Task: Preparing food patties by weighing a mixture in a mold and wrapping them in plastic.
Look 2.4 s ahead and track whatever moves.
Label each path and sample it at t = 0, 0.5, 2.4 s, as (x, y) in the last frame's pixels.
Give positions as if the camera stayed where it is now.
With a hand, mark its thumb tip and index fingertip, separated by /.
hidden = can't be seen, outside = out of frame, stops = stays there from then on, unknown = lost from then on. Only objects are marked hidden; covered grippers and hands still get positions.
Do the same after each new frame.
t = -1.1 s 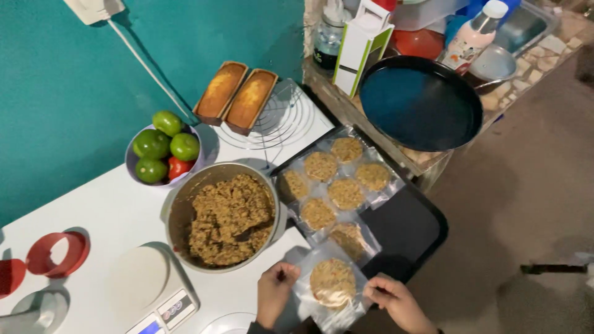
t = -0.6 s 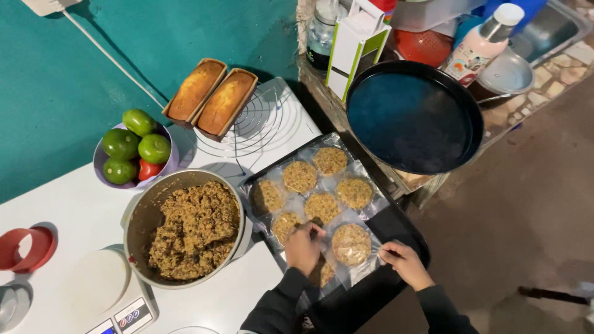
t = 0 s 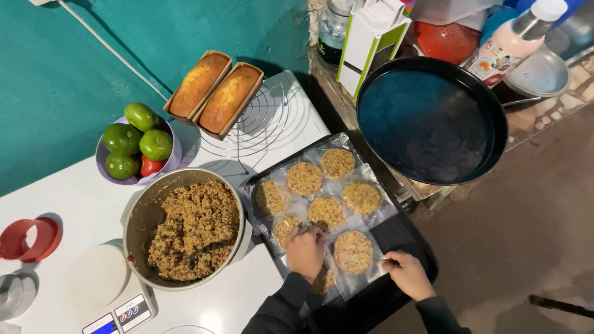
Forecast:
left hand: (326, 238)/(320, 238) (317, 244)/(309, 232) outside
right hand: (382, 264)/(384, 261) (340, 275)/(345, 241) unknown

